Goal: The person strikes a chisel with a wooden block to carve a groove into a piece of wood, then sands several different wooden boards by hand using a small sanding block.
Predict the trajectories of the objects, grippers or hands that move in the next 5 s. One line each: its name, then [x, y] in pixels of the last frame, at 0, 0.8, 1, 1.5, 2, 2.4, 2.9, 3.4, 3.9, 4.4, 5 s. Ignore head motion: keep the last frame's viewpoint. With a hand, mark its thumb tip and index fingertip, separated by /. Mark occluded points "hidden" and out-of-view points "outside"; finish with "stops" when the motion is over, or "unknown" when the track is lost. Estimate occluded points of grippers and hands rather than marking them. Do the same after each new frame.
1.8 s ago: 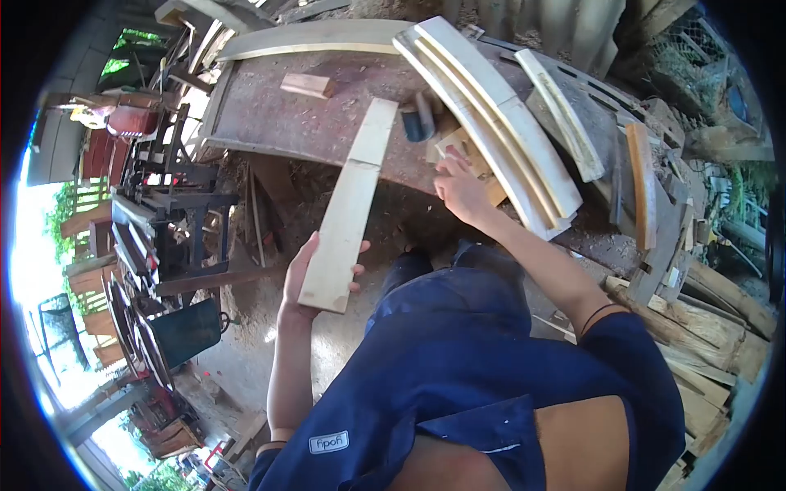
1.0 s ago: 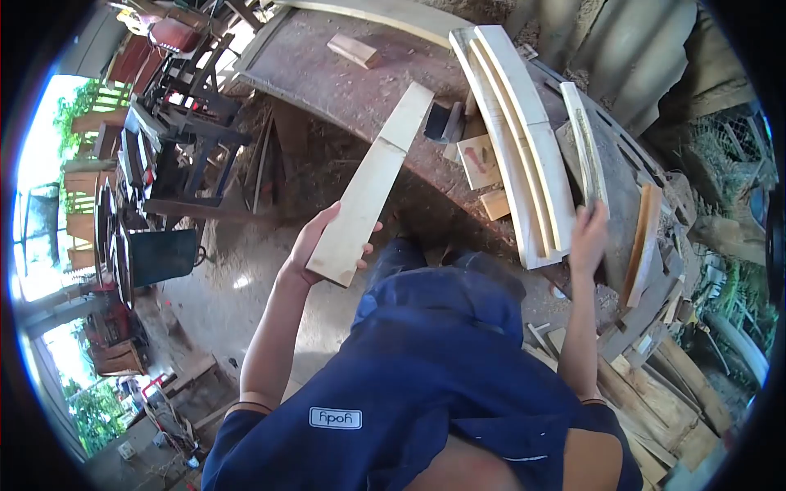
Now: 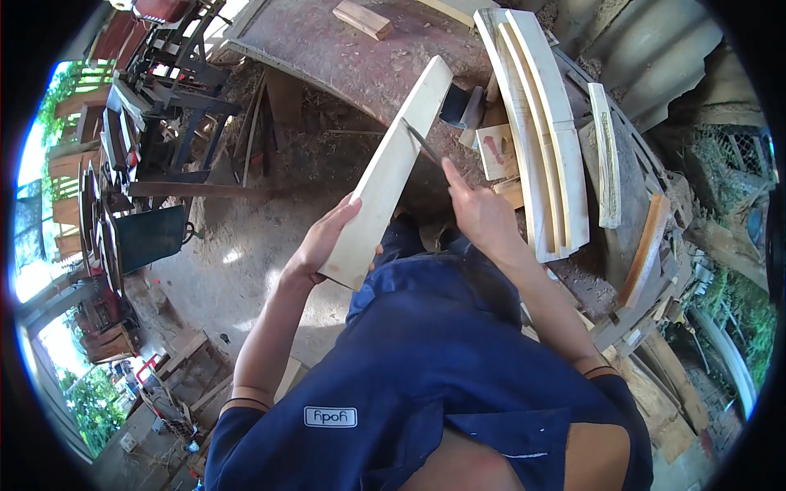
pale curved wooden board with a groove: [386, 169] [374, 167] [371, 165] [367, 162] [365, 163] [366, 162] [374, 167] [378, 166] [372, 154] [377, 154] [385, 145]
slim metal file: [427, 146] [467, 201] [441, 161] [406, 138] [407, 137] [490, 158] [420, 139] [430, 144] [421, 125] [483, 171] [559, 179]
left hand: [352, 198]/[377, 194] [332, 193]/[365, 193] [328, 200]/[361, 200] [317, 194]/[351, 196] [317, 193]/[352, 195] [321, 196]/[352, 196] [334, 195]/[369, 196] [337, 195]/[375, 194] [343, 178]/[378, 180] [348, 179]/[382, 180] [355, 180]/[389, 185]
right hand: [456, 198]/[451, 167] [490, 218]/[475, 192] [477, 202]/[468, 175] [441, 163]/[426, 140] [442, 160]/[426, 137] [499, 189]/[482, 174] [454, 169]/[440, 145] [468, 183]/[457, 157] [451, 156]/[440, 133] [501, 186]/[489, 166] [567, 220]/[568, 196]

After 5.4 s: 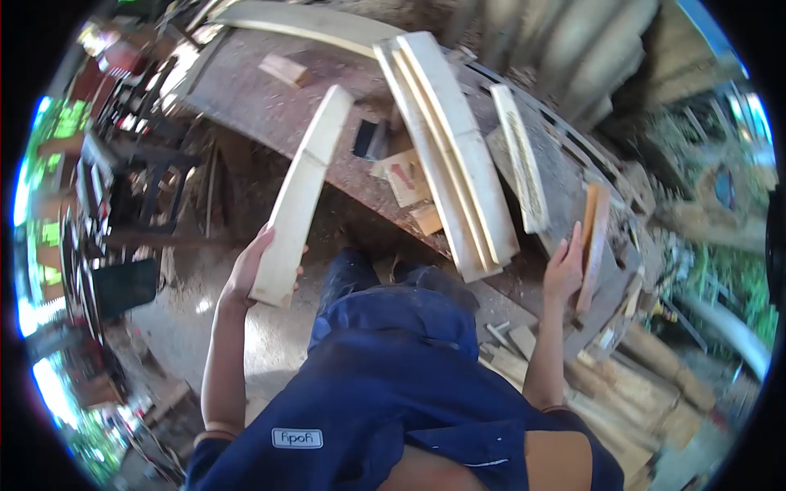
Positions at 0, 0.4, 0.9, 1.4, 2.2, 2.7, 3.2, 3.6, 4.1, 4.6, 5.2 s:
pale curved wooden board with a groove: [302, 190] [300, 192] [206, 178] [234, 110] stops
small reddish wooden sanding block: [284, 69] [284, 69] [284, 69] [284, 69] [278, 65] [242, 119] [197, 92] [193, 85] [255, 124] [194, 78] [236, 117]
left hand: [270, 226]/[293, 224] [273, 234]/[280, 218] [178, 228]/[194, 197] [248, 127]/[256, 131] [229, 123]/[223, 125] [236, 117]/[227, 124] [193, 94]/[190, 100] [188, 86]/[185, 95] [245, 123]/[234, 128] [189, 77]/[183, 84] [229, 118]/[219, 123]
right hand: [564, 242]/[580, 224] [385, 167]/[386, 136] [328, 181]/[330, 173] [294, 171]/[296, 165] [271, 76]/[282, 58] [242, 124]/[233, 109] [201, 95]/[186, 88] [198, 97]/[184, 83] [259, 133]/[241, 115] [197, 87]/[187, 74] [240, 119]/[224, 110]

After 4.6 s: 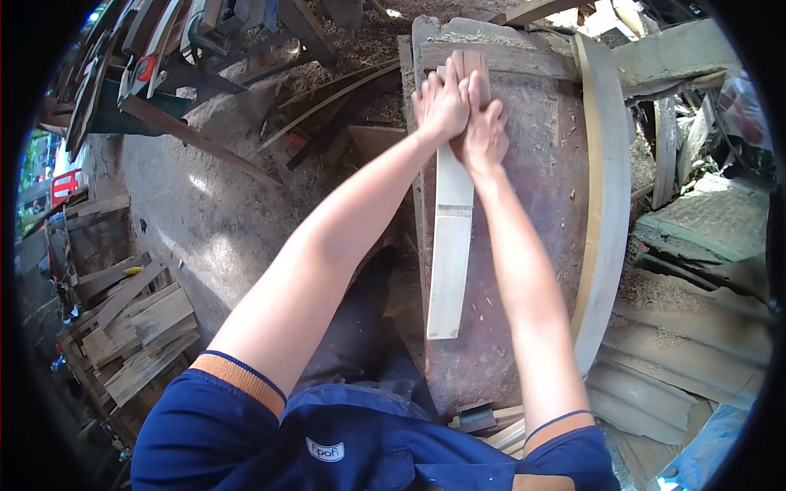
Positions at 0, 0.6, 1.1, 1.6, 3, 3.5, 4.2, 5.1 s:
small reddish wooden sanding block: [469, 77] [441, 275] [449, 145] [454, 142] [441, 293] [449, 120] [444, 320] [462, 85]
left hand: [471, 82]/[447, 60] [436, 291]/[419, 258] [442, 155]/[420, 126] [455, 153]/[431, 122] [435, 309]/[420, 277] [441, 133]/[422, 107] [439, 329]/[425, 298] [460, 92]/[441, 69]
right hand: [457, 117]/[476, 76] [443, 311]/[445, 281] [451, 189]/[447, 142] [457, 182]/[455, 142] [440, 329]/[442, 302] [450, 164]/[446, 120] [441, 344]/[445, 322] [460, 122]/[463, 83]

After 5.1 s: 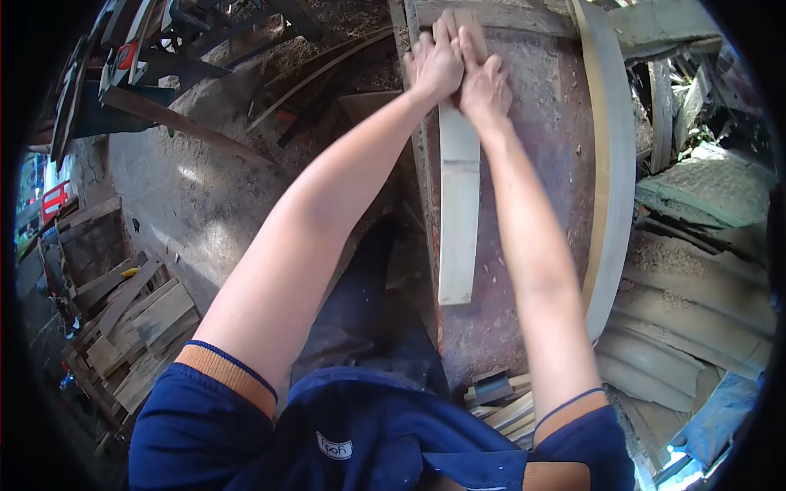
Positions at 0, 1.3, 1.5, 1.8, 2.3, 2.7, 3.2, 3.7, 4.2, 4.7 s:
pale curved wooden board with a groove: [459, 166] [459, 166] [459, 166] [459, 166] [466, 197] [468, 268] [457, 194] [457, 195] [445, 183] [445, 183]
small reddish wooden sanding block: [462, 38] [459, 53] [468, 194] [516, 319] [521, 323] [521, 323] [521, 323] [524, 314] [452, 275] [437, 91]
left hand: [461, 45]/[439, 23] [457, 58]/[436, 35] [467, 210]/[450, 173] [458, 310]/[456, 275] [427, 286]/[413, 256] [467, 282]/[473, 283] [462, 226]/[443, 208] [439, 249]/[433, 213] [453, 291]/[433, 256] [427, 102]/[406, 81]
right hand: [462, 75]/[463, 36] [463, 85]/[457, 49] [471, 231]/[473, 198] [491, 332]/[524, 319] [438, 289]/[471, 262] [472, 349]/[467, 320] [441, 307]/[491, 284] [499, 323]/[542, 329] [441, 305]/[465, 282] [445, 134]/[436, 88]

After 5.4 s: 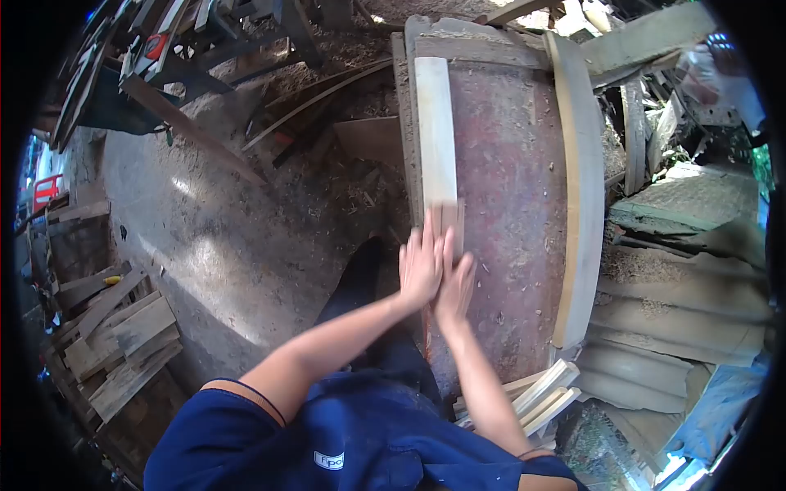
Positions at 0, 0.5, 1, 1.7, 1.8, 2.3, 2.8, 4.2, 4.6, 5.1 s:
pale curved wooden board with a groove: [438, 176] [438, 176] [438, 176] [438, 176] [438, 176] [438, 176] [438, 176] [438, 176] [442, 233] [503, 371]
small reddish wooden sanding block: [445, 230] [447, 129] [438, 90] [431, 136] [429, 86] [438, 131] [441, 230] [496, 320] stops
left hand: [442, 243]/[424, 212] [447, 140]/[426, 116] [440, 96]/[419, 77] [424, 144]/[409, 123] [419, 91]/[404, 77] [435, 140]/[415, 118] [438, 240]/[421, 211] [427, 308]/[422, 279] [433, 246]/[424, 240] [508, 366]/[504, 365]
right hand: [436, 264]/[450, 232] [449, 167]/[454, 125] [444, 120]/[443, 84] [438, 168]/[430, 129] [431, 113]/[423, 78] [443, 162]/[437, 126] [443, 257]/[445, 225] [466, 312]/[494, 296] [438, 306]/[478, 279] [452, 415]/[493, 409]

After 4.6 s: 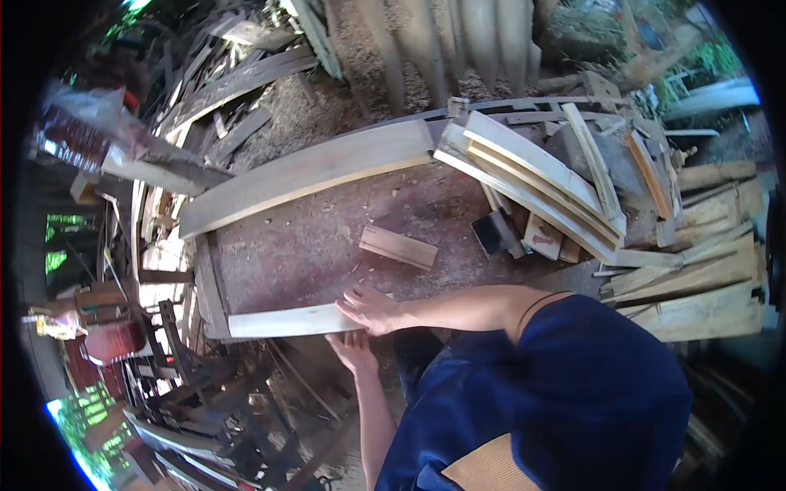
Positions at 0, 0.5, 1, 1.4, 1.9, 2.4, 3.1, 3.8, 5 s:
pale curved wooden board with a groove: [325, 319] [434, 247] [392, 215] [528, 147] [620, 144] [633, 152] [616, 151] [613, 127] [322, 441]
left hand: [326, 335]/[337, 327] [429, 242]/[437, 237] [381, 223]/[392, 220] [412, 214]/[418, 209] [453, 235]/[450, 232] [445, 258]/[444, 256] [450, 278]/[450, 275] [453, 300]/[443, 287] [324, 438]/[316, 433]
right hand: [372, 325]/[341, 300] [499, 287]/[483, 247] [454, 226]/[428, 195] [575, 223]/[582, 175] [642, 218]/[650, 186] [584, 184]/[588, 154] [606, 150]/[618, 135] [615, 154]/[625, 113] [310, 366]/[309, 363]

